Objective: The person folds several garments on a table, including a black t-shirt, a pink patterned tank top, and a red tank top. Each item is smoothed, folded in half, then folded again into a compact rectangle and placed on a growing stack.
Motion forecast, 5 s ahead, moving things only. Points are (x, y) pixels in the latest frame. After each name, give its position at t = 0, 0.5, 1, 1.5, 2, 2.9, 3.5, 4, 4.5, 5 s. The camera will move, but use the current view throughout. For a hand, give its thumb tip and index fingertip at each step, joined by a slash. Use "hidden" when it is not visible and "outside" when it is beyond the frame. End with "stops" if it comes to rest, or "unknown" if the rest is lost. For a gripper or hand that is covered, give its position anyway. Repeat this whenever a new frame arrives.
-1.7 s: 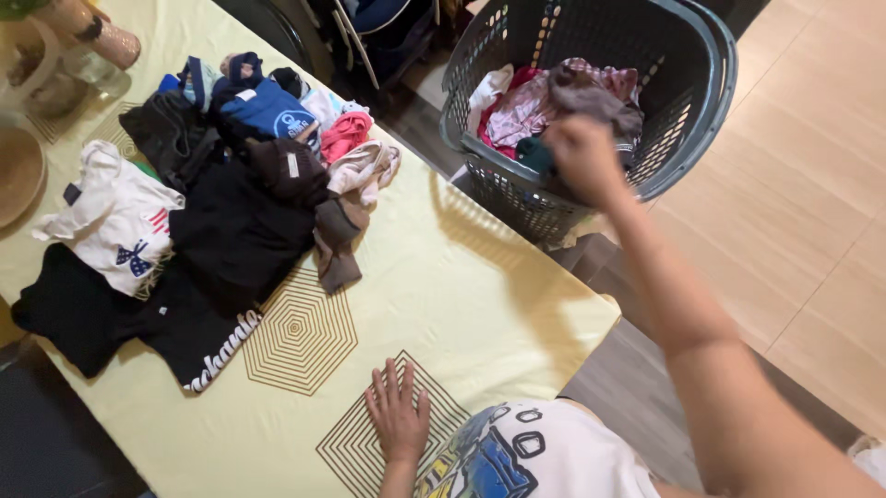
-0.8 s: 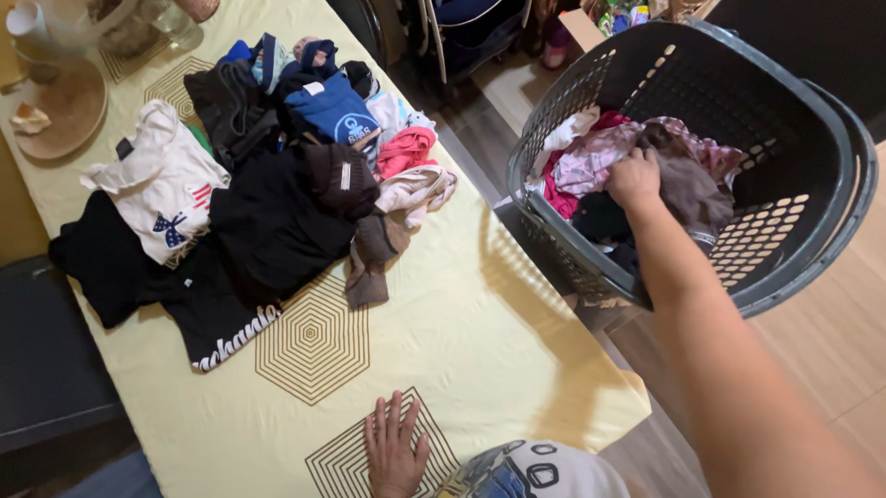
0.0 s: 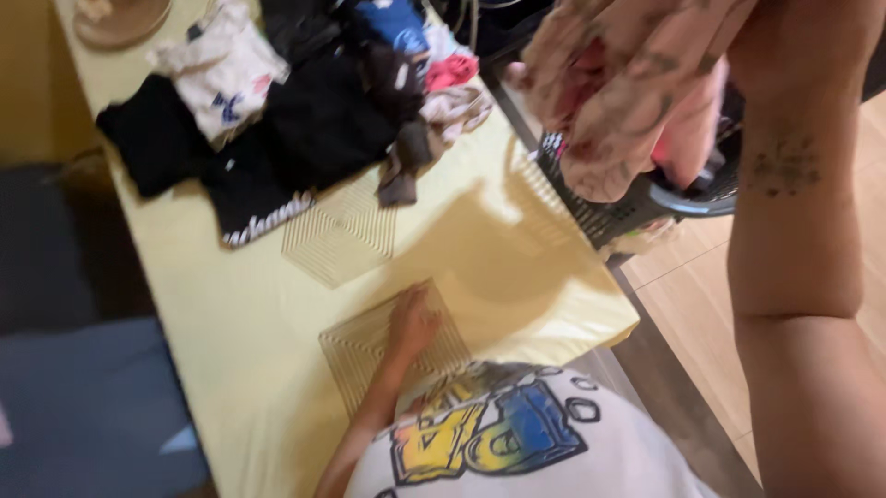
pink tank top with black lettering: (537, 184) (456, 229) (420, 282) (402, 276) (408, 317) (412, 316) (398, 306) (432, 306) (435, 302) (411, 304)
left hand: (442, 312)/(427, 279) (339, 289)/(328, 277) (381, 348)/(370, 337) (423, 359)/(400, 335) (368, 351)/(380, 325) (362, 331)/(363, 323) (463, 349)/(466, 342) (423, 320)/(423, 315) (392, 303)/(392, 294) (240, 354)/(247, 350)

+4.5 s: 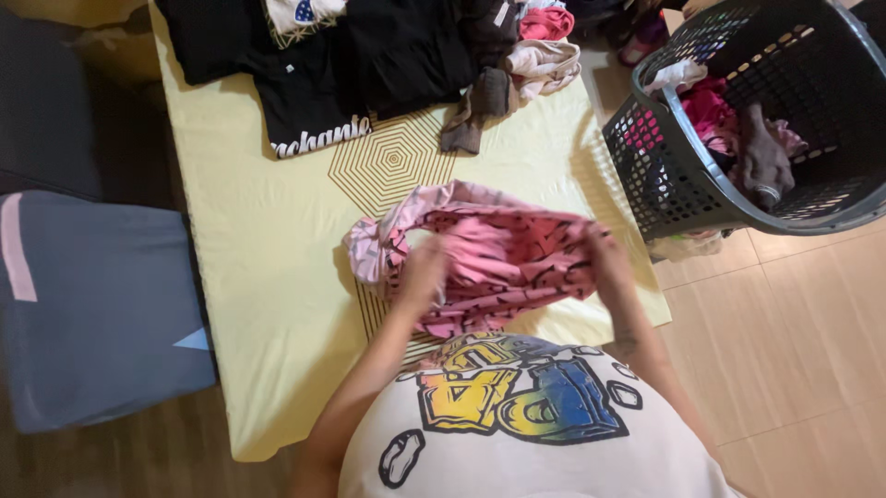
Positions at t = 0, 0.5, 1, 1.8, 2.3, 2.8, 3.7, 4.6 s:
pink tank top with black lettering: (478, 259) (469, 250) (445, 254) (428, 248) (340, 206) (426, 226) (420, 210) (440, 235)
left hand: (442, 248)/(440, 240) (298, 253)/(302, 253) (397, 238)/(386, 220) (398, 170)/(408, 174) outside (280, 186)/(302, 192) (210, 243)/(209, 231) (415, 222)/(408, 207)
right hand: (593, 231)/(579, 239) (631, 178)/(622, 178) (514, 214)/(499, 200) (468, 268)/(460, 262) (550, 170)/(547, 160) (513, 171)/(479, 171) (610, 136)/(586, 156) (571, 144)/(478, 168)

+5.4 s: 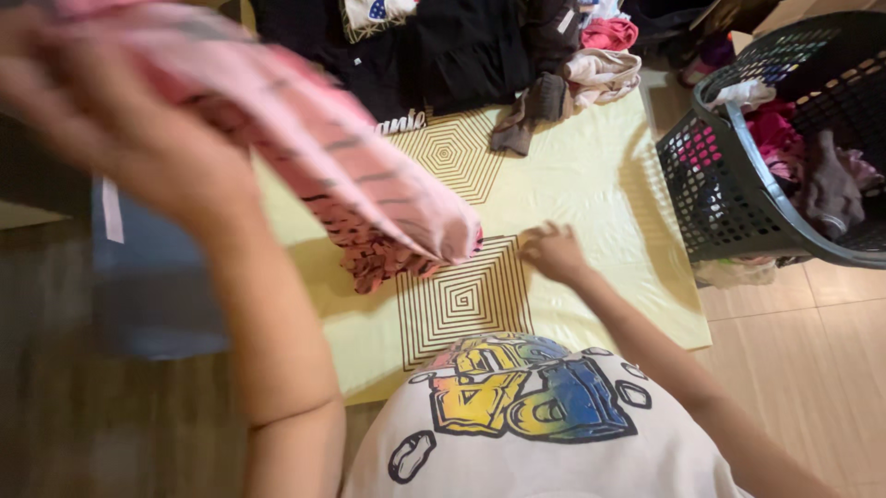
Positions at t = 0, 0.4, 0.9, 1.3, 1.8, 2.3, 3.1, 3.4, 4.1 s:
pink tank top with black lettering: (332, 159) (344, 169) (309, 198) (332, 184) (312, 187) (295, 176) (422, 128) (401, 130) (393, 107)
left hand: (72, 36)/(82, 31) (241, 60)/(244, 67) (103, 83)/(120, 86) (162, 76)/(181, 87) (90, 75)/(118, 72) (26, 101)/(38, 78) outside outside/(0, 85) (14, 126)/(13, 104)
right hand: (521, 259)/(523, 254) (441, 191)/(445, 132) (434, 270)/(433, 268) (419, 274)/(421, 258) (427, 322)/(416, 298) (443, 255)/(440, 244) (758, 71)/(763, 59) (757, 51)/(762, 39) (661, 78)/(662, 66)

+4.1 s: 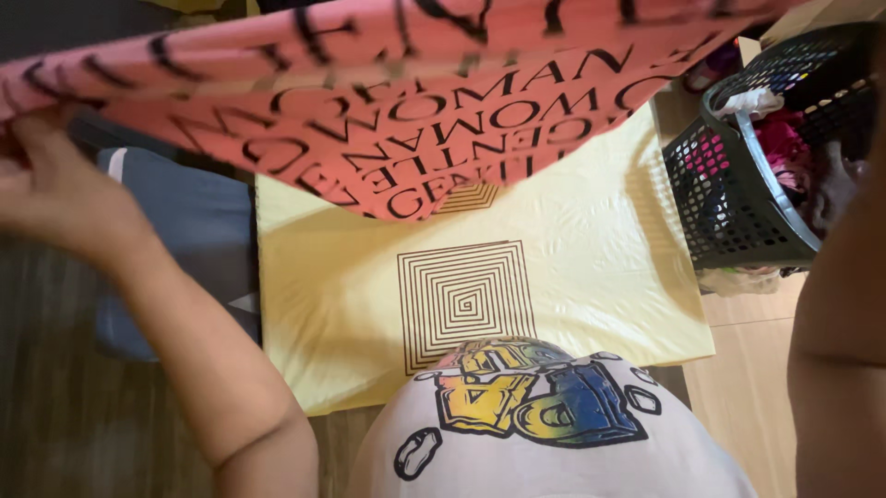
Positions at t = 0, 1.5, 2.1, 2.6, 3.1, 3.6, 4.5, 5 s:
pink tank top with black lettering: (415, 104) (414, 181) (499, 163) (484, 152) (457, 81) (446, 208) (460, 224) (448, 227)
left hand: (36, 111)/(36, 89) (186, 181)/(181, 161) (171, 85)/(185, 90) (125, 87)/(129, 77) (33, 70)/(38, 68) (332, 329)/(340, 317) (395, 278)/(382, 251) (398, 283)/(384, 255)
right hand: (687, 83)/(688, 70) (648, 101)/(641, 98) (849, 44)/(811, 53) (826, 93)/(813, 81) (768, 107)/(772, 77) (572, 307)/(562, 296) (649, 257)/(666, 253) (550, 182)/(552, 173)

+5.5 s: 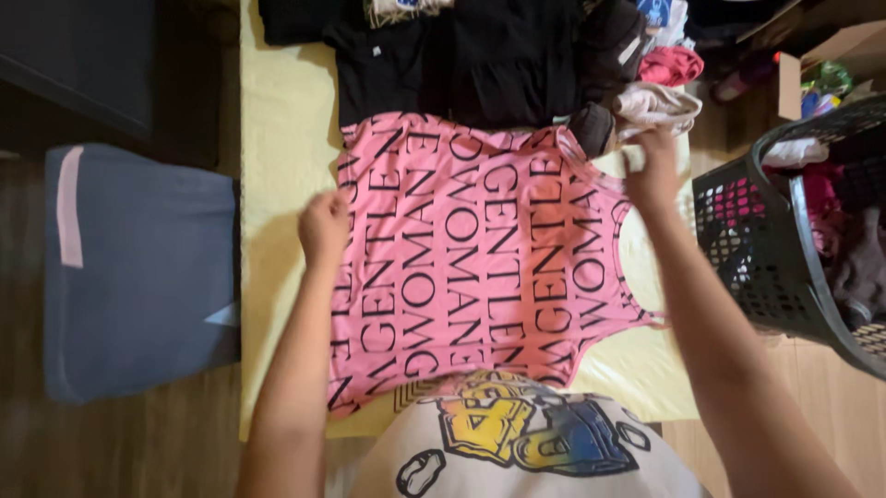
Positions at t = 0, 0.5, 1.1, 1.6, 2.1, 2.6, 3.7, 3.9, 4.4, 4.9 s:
pink tank top with black lettering: (471, 256) (465, 261) (453, 250) (460, 252) (466, 253) (472, 258) (476, 259) (469, 273) (464, 238) (460, 241)
left hand: (342, 198)/(342, 199) (344, 135)/(343, 136) (323, 117)/(314, 103) (379, 247)/(362, 217) (396, 309)/(382, 279) (387, 398)/(375, 360) (335, 379)/(337, 373) (324, 384)/(333, 369) (313, 268)/(309, 255) (332, 271)/(315, 252)
right hand: (627, 157)/(633, 144) (546, 140)/(546, 129) (540, 155)/(549, 118) (562, 267)/(566, 237) (513, 350)/(506, 321) (546, 401)/(542, 382) (572, 381)/(572, 376) (569, 396)/(562, 386) (558, 271)/(565, 282) (547, 277)/(566, 280)

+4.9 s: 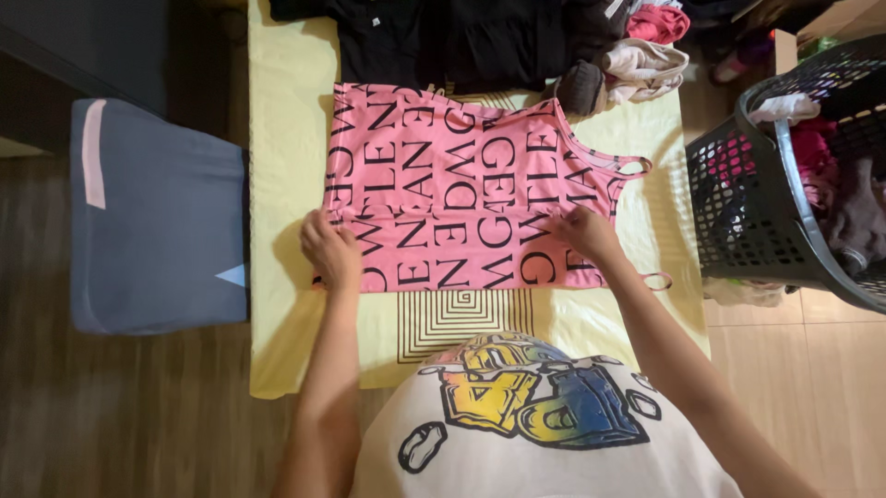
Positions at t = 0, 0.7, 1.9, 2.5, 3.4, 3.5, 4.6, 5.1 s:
pink tank top with black lettering: (464, 194) (470, 196) (474, 226) (474, 237) (476, 238) (476, 235) (485, 264) (479, 269)
left hand: (340, 228)/(322, 210) (375, 260)/(359, 233) (349, 304)/(329, 299) (385, 207)/(389, 194) (345, 143)/(352, 137) (337, 147)/(343, 141) (364, 234)/(367, 218) (353, 243)/(334, 220)
right hand: (551, 227)/(570, 231) (678, 280)/(676, 264) (623, 301)/(599, 283) (550, 161)/(556, 137) (566, 141)/(570, 128) (571, 143)/(572, 127) (628, 216)/(623, 204) (647, 216)/(647, 214)

